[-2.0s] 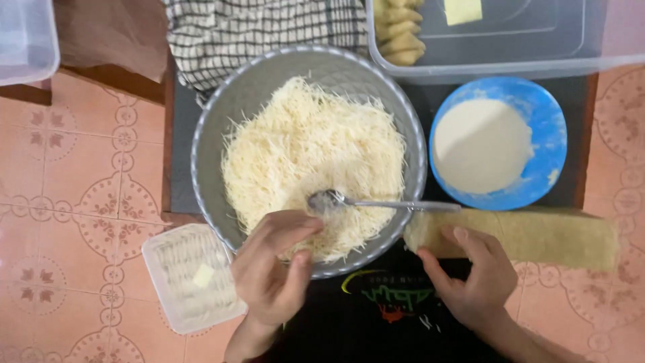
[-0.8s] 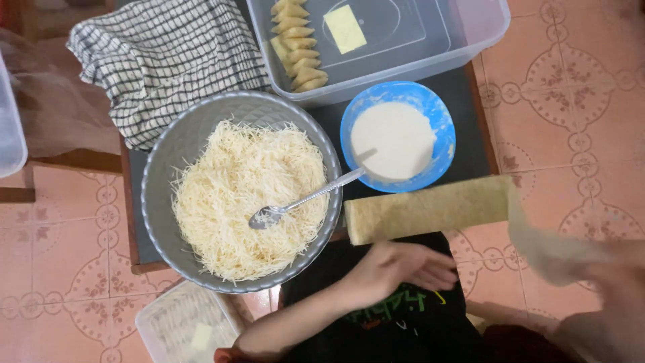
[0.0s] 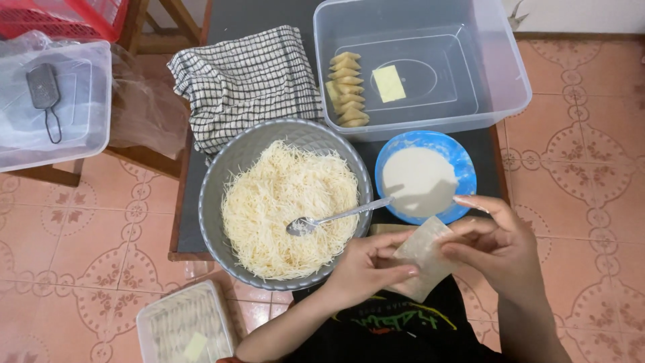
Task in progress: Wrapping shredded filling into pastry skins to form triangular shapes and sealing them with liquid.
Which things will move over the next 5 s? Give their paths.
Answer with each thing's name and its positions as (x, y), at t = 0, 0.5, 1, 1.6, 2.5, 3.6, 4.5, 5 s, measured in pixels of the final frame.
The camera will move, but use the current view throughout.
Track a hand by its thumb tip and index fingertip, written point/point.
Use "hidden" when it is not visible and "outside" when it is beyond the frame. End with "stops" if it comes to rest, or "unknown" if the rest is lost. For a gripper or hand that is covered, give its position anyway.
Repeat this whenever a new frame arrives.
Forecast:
metal spoon: (336, 217) (336, 217) (336, 217) (336, 217) (336, 217) (344, 220) (342, 258) (353, 256)
thin pastry skin: (423, 258) (413, 256) (406, 265) (373, 254) (353, 242) (267, 238) (255, 234) (258, 232)
left hand: (408, 271)/(418, 234) (397, 252)/(402, 234) (376, 251)/(384, 214) (346, 254)/(318, 226) (336, 240)/(354, 216) (264, 269)/(258, 228) (256, 262)/(241, 227) (258, 260)/(244, 226)
right hand: (446, 249)/(459, 199) (472, 247)/(472, 175) (412, 268)/(421, 221) (394, 259)/(385, 201) (397, 265)/(413, 197) (367, 216)/(351, 201) (362, 262)/(352, 252) (359, 256)/(360, 248)

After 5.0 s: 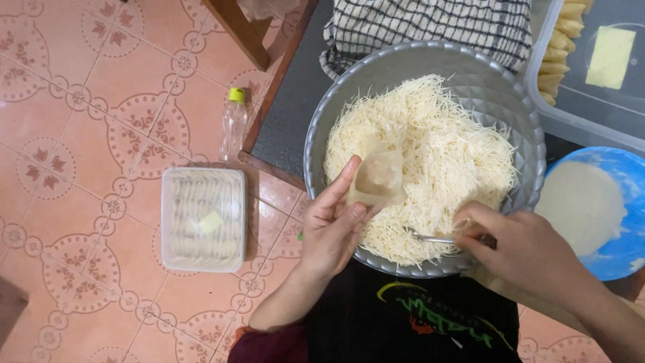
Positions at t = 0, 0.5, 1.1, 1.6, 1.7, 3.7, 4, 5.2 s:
metal spoon: (450, 240) (472, 229) (484, 206) (513, 194) (488, 215) (443, 200) stops
thin pastry skin: (378, 178) (381, 177) (430, 212) (435, 208) (436, 210) (446, 243) (467, 261) (488, 256)
left hand: (362, 209)/(356, 161) (367, 211)/(360, 161) (416, 230)/(414, 180) (412, 228)/(413, 187) (415, 230)/(416, 189) (445, 233)/(466, 192) (461, 253)/(462, 179) (473, 256)/(472, 267)
right hand: (459, 244)/(463, 235) (498, 241)/(503, 228) (521, 227)/(520, 232) (548, 259)/(532, 254) (522, 259)/(542, 250) (452, 286)/(424, 264) (466, 262)/(515, 202) (506, 279)/(598, 238)

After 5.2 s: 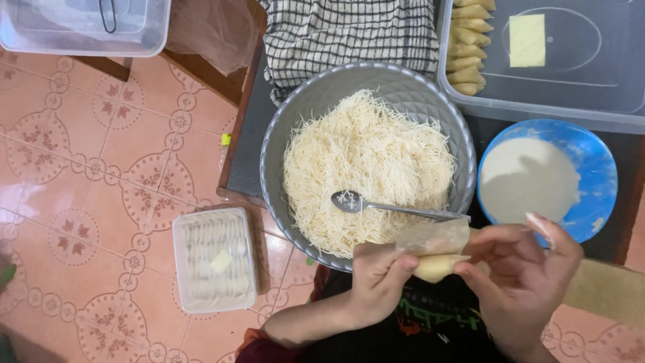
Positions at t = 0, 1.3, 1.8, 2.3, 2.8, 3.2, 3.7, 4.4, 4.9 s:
thin pastry skin: (433, 252) (442, 228) (454, 248) (446, 241) (450, 237) (444, 234) (448, 237) outside outside
left hand: (415, 255)/(420, 265) (444, 259)/(452, 223) (449, 273)/(466, 208) (450, 252)/(436, 163) (460, 246)/(473, 230) (454, 233)/(462, 215) (445, 254)/(462, 203) (419, 219)/(431, 183) (430, 231)/(447, 206)
right hand: (457, 270)/(527, 217) (525, 231)/(493, 212) (503, 245)/(512, 204) (477, 287)/(478, 276) (480, 257)/(529, 211) (473, 255)/(515, 234) (457, 270)/(487, 238) outside (447, 283)/(472, 250)

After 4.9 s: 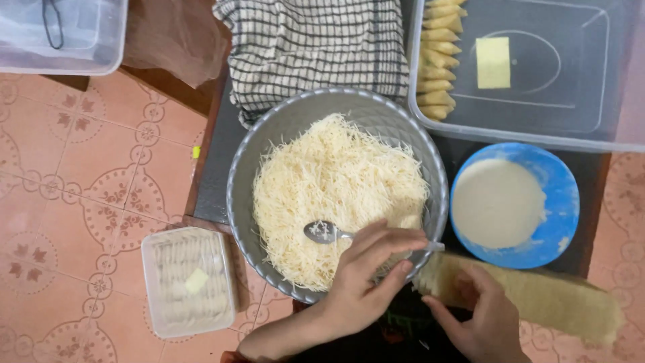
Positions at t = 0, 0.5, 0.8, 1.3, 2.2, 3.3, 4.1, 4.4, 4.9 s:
thin pastry skin: (519, 294) (519, 294) (519, 294) (529, 292) outside (466, 304) (447, 318) (429, 288) (423, 289)
left hand: (408, 269)/(424, 245) (430, 300)/(439, 280) (428, 305)/(435, 289) (427, 310)/(436, 291) (502, 328)/(515, 320) (447, 318)/(462, 293) (434, 328)/(437, 265) (416, 277)/(445, 263) (413, 298)/(434, 266)
right hand: (430, 305)/(454, 271) (440, 296)/(461, 271) (435, 297)/(463, 267) (443, 294)/(462, 272) outside (516, 295)/(547, 253) (460, 307)/(486, 258) (461, 312)/(539, 271) (447, 288)/(482, 244)

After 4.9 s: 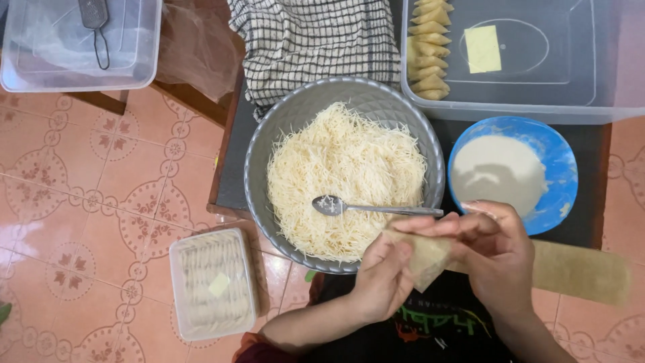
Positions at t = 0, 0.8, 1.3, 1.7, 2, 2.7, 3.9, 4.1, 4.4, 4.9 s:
metal spoon: (375, 209) (367, 223) (367, 258) (375, 259) (383, 260) (399, 222) (368, 206) stops
thin pastry skin: (423, 256) (275, 215) (283, 210) (282, 211) (281, 210) (339, 225) (362, 240) (355, 244) (359, 245) (359, 235)
left hand: (409, 251)/(428, 222) (268, 242)/(255, 205) (278, 236)/(258, 206) (280, 237)/(257, 207) (279, 235)/(258, 205) (335, 250)/(322, 211) (353, 251)/(355, 218) (352, 257)/(352, 225) (361, 263)/(360, 221) (347, 246)/(352, 212)
right hand: (446, 253)/(476, 208) (410, 245)/(386, 221) (400, 274)/(377, 255) (389, 265)/(391, 246) (395, 268)/(398, 253) (435, 264)/(427, 250) (403, 246)/(407, 207) (395, 260)/(398, 224) (380, 272)/(372, 235) (403, 264)/(403, 220)

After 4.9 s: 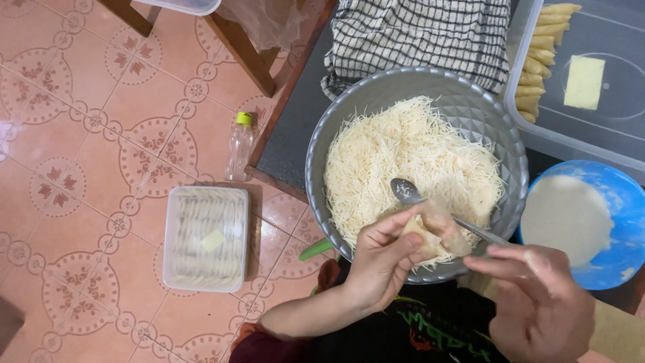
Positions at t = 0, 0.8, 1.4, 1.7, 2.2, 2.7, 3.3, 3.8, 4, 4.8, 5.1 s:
thin pastry skin: (433, 234) (448, 268) (448, 236) (460, 274) (461, 277) (471, 251) (505, 294) (499, 261) (498, 264) (578, 216) hidden
left hand: (420, 241)/(428, 209) (444, 259)/(450, 200) (438, 247)/(450, 261) (460, 293)/(481, 271) (445, 265)/(447, 279) (463, 262)/(474, 239) (487, 303)/(511, 282) (506, 280)/(529, 209) (508, 267)/(520, 201) (510, 293)/(530, 220) (484, 265)/(503, 233)
right hand: (485, 276)/(514, 234) (448, 278)/(499, 224) (476, 282)/(555, 224) (481, 268)/(484, 206) (489, 284)/(535, 227) (587, 262)/(570, 237) (529, 274)/(525, 266) (490, 292)/(513, 277) (504, 294)/(528, 300) (612, 223)/outside (579, 123)/(577, 97)

